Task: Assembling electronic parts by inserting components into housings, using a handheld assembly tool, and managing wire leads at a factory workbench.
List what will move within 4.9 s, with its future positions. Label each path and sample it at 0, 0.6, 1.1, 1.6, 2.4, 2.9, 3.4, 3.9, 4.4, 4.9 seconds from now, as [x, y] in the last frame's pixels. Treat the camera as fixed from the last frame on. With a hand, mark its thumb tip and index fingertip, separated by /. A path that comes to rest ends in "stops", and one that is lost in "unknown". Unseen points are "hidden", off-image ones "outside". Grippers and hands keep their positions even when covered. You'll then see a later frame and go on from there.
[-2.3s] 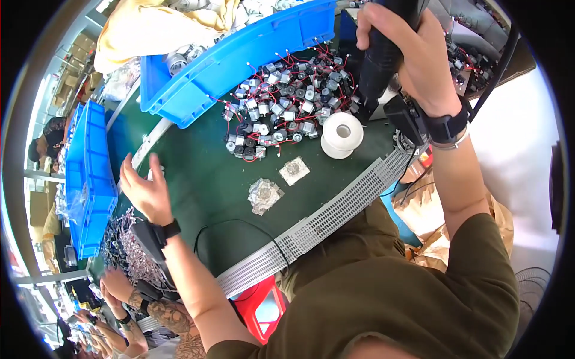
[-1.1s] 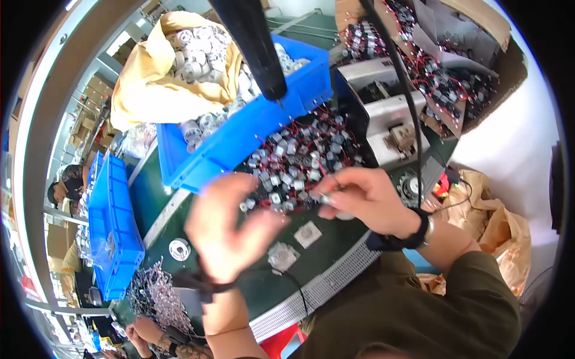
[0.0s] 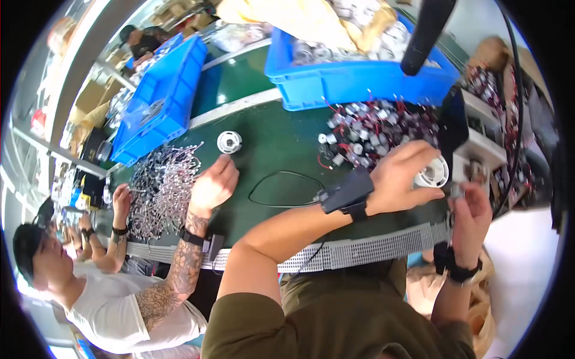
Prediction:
black electric screwdriver: [429, 31] [429, 31] [429, 31] [417, 34] [500, 170] [500, 178] [469, 157] [466, 157] [463, 158] [496, 146]
round white plastic housing: [431, 171] [411, 185] [415, 183] [414, 188] [400, 185] [402, 184] [408, 188] [412, 188] [413, 190] [328, 124]
small motor with red leads: [456, 190] [423, 182] [414, 184] [413, 188] [400, 184] [401, 184] [409, 187] [411, 188] [413, 189] [326, 125]
left hand: [431, 190]/[430, 147] [411, 205]/[419, 161] [413, 200]/[419, 168] [411, 203]/[418, 185] [399, 200]/[412, 184] [401, 199]/[413, 183] [408, 200]/[416, 185] [410, 202]/[416, 186] [411, 203]/[417, 187] [335, 142]/[326, 114]
right hand: [458, 201]/[463, 185] [429, 190]/[433, 174] [449, 137]/[454, 121] [423, 21]/[418, 11] [516, 145]/[518, 147] [510, 153]/[515, 146] [496, 131]/[492, 115] [485, 128]/[482, 124] [463, 125]/[469, 112] [507, 104]/[501, 98]

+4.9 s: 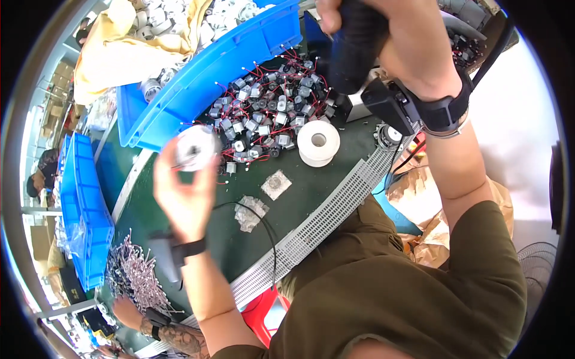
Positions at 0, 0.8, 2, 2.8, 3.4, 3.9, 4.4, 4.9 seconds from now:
black electric screwdriver: [358, 40] [328, 4] outside stops
round white plastic housing: [195, 148] [151, 208] stops
round white plastic housing: hidden hidden hidden hidden [176, 101] [314, 134] [314, 139] [314, 139]
small motor with red leads: [193, 150] [151, 209] stops
small motor with red leads: hidden [232, 88] [261, 134] [327, 129] [349, 139] [345, 119] [320, 135] [314, 139]
left hand: [210, 160]/[184, 143] [241, 85]/[233, 85] [219, 136]/[229, 126] [195, 2]/[185, 5] [237, 95]/[199, 64] [311, 153]/[302, 118] [328, 156]/[305, 118] [327, 165]/[318, 136]
right hand: outside [314, 17]/[311, 4] [271, 145]/[259, 118] [328, 156]/[323, 127] [356, 152]/[353, 124] [346, 133]/[339, 111] [321, 143]/[317, 127] outside

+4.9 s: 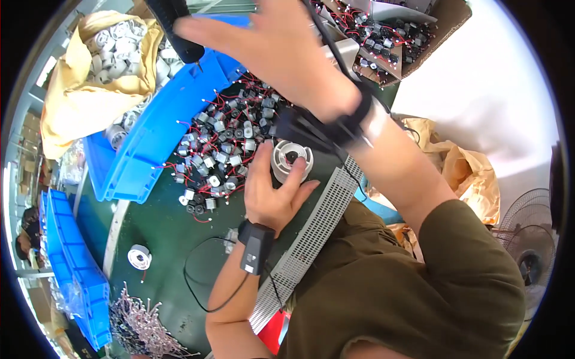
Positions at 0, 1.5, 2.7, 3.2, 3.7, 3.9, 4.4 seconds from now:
black electric screwdriver: [175, 25] [385, 70] [321, 100] [366, 46] [304, 61] [269, 59] [153, 33]
round white plastic housing: [291, 159] [285, 165] [295, 158] [225, 165] [135, 256] stops
small motor with red leads: [291, 158] [284, 164] [294, 157] [224, 167] [135, 256] stops
small motor with red leads: hidden hidden hidden hidden hidden [175, 174] [222, 163]
left hand: [307, 181]/[294, 154] [291, 181]/[284, 161] [300, 175]/[293, 156] [235, 186]/[214, 172] [159, 186]/[146, 188] [172, 164]/[173, 169] [143, 164]/[139, 149]
right hand: [203, 23]/outside [381, 41]/[380, 14] [259, 89]/[260, 42] outside [251, 27]/[253, 12] [235, 24]/outside [231, 176]/[215, 160]

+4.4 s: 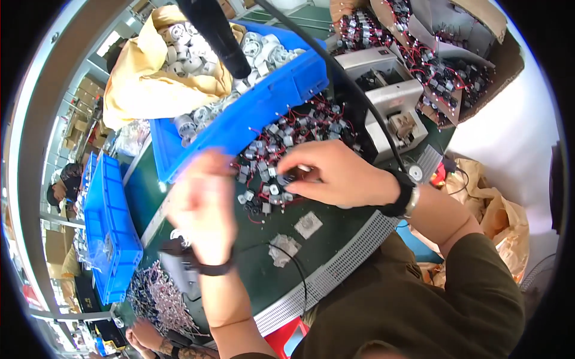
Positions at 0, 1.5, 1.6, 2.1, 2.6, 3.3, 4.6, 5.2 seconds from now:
black electric screwdriver: [216, 34] [216, 34] [216, 34] [216, 34] [216, 34] [216, 34] [427, 92] [426, 93]
small motor with red leads: [287, 178] [363, 157] [360, 165] [351, 179] [357, 174] [351, 183] [338, 188] [338, 188]
left hand: [220, 166]/[217, 152] [339, 198]/[345, 185] [345, 202]/[346, 188] [354, 199]/[340, 163] [354, 201]/[339, 164] [366, 208]/[352, 178] [340, 204]/[340, 186] [340, 205]/[340, 186]
right hand: [293, 191]/[282, 174] [369, 168]/[364, 145] [366, 175]/[358, 156] [354, 189]/[348, 177] [357, 186]/[358, 169] [356, 137]/[350, 122] [428, 74]/[429, 54] [421, 92]/[424, 64]

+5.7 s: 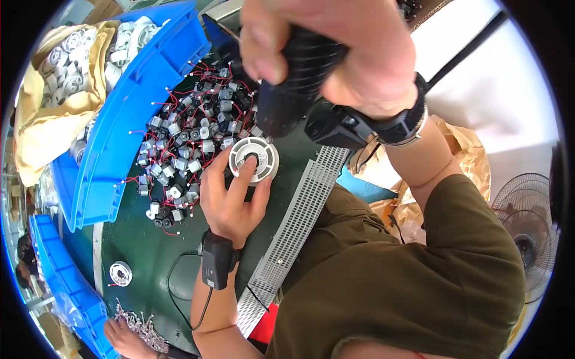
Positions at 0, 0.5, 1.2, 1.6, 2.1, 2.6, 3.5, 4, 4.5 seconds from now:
black electric screwdriver: [301, 67] [262, 88] [244, 90] [313, 37] [291, 39] [263, 37] [95, 63] stops
round white plastic housing: [252, 159] [257, 157] [260, 160] [263, 155] [263, 153] [118, 237] [121, 247] [122, 251] [122, 251]
small motor with red leads: [252, 160] [257, 157] [259, 159] [264, 155] [263, 153] [118, 238] [121, 247] [122, 251] [122, 251]
small motor with red leads: hidden hidden hidden hidden hidden hidden [125, 143] [285, 242] [381, 88]
left hand: [261, 178]/[252, 159] [265, 176]/[255, 158] [270, 178]/[258, 159] [273, 174]/[258, 158] [274, 172]/[260, 157] [131, 241]/[118, 238] [110, 146]/[125, 148] [220, 250]/[229, 225] [189, 231]/[201, 219]
right hand: outside [206, 50]/[196, 2] [185, 113]/[167, 44] [224, 107]/[222, 37] [232, 125]/[210, 50] [205, 47]/outside [187, 65]/outside [289, 250]/[267, 236] [386, 89]/[389, 90]

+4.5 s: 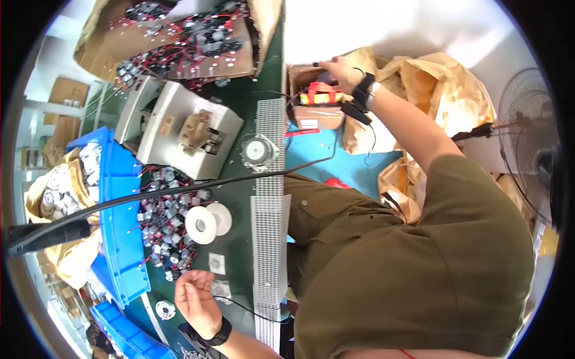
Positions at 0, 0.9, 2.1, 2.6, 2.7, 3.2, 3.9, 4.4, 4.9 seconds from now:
black electric screwdriver: [49, 235] [49, 235] [49, 235] [49, 235] [49, 235] [49, 235] [49, 235] [49, 235] [141, 127]
round white plastic housing: hidden hidden [127, 294] [192, 263] [192, 246] [201, 223] [201, 216] [208, 217] [201, 217]
small motor with red leads: hidden hidden [146, 208] [140, 221] [147, 224] [193, 222] [198, 219] [208, 217] [201, 217]
left hand: [183, 286]/[191, 274] [70, 259]/[72, 252] [132, 298]/[113, 300] [209, 263]/[172, 257] [211, 245]/[173, 237] [220, 224]/[174, 208] [221, 219]/[185, 202] [222, 223]/[207, 218] [214, 225]/[199, 220]
right hand: [319, 64]/[327, 61] [186, 334]/[175, 336] [163, 208]/[157, 205] [151, 231]/[136, 221] [155, 228]/[142, 217] [203, 216]/[183, 215] [209, 216]/[194, 218] [64, 248]/[45, 215] [79, 137]/[80, 126]

